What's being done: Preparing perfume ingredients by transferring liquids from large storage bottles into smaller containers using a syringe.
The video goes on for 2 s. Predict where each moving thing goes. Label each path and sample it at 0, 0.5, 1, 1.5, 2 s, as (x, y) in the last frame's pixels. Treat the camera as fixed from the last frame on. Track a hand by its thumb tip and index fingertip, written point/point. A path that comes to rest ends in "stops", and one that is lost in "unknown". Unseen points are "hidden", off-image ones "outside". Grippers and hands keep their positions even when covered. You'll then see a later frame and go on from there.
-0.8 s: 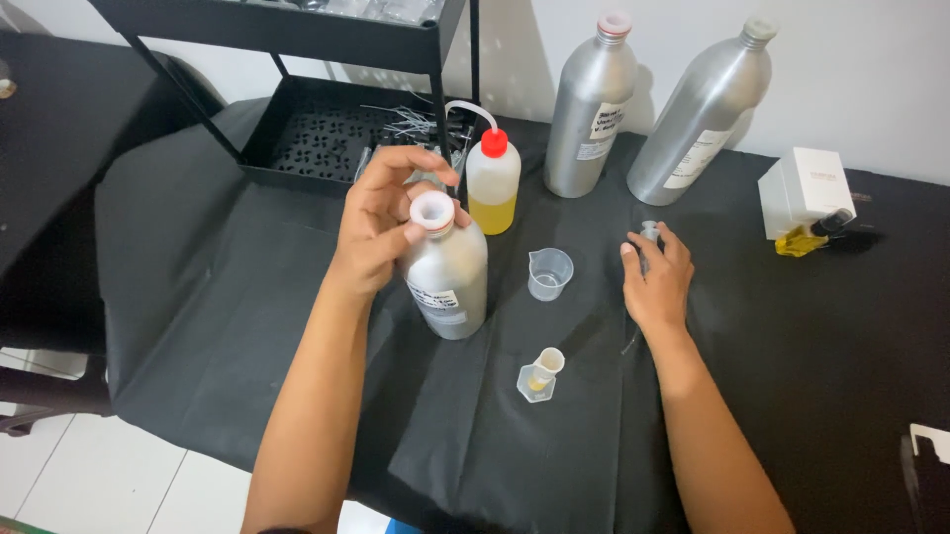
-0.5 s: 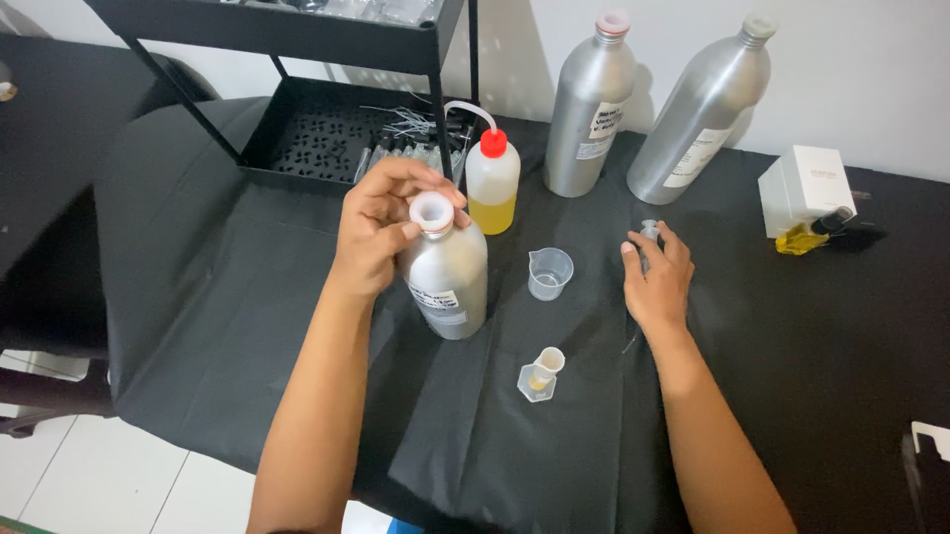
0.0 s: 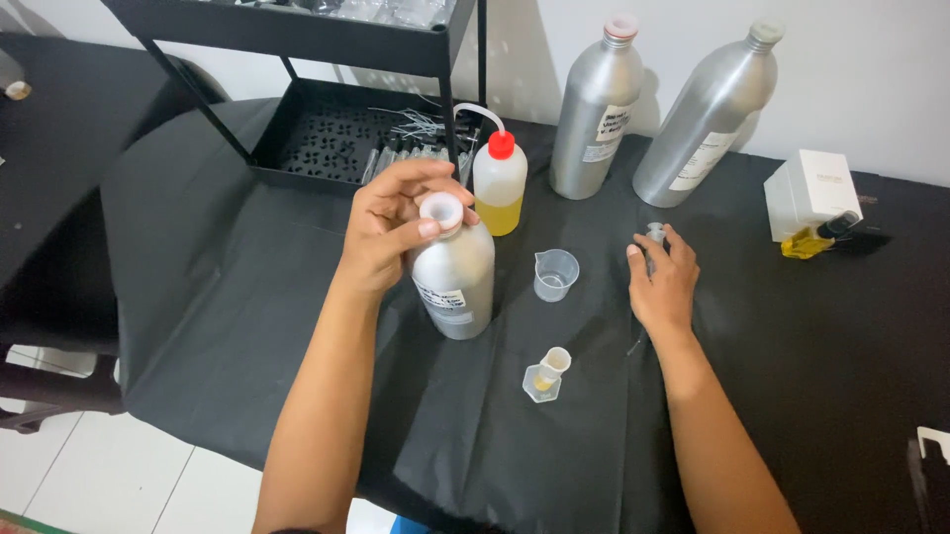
left hand: (442, 223)/(447, 167) (447, 232)/(449, 164) (480, 240)/(448, 186) (471, 225)/(455, 195) (415, 257)/(449, 202)

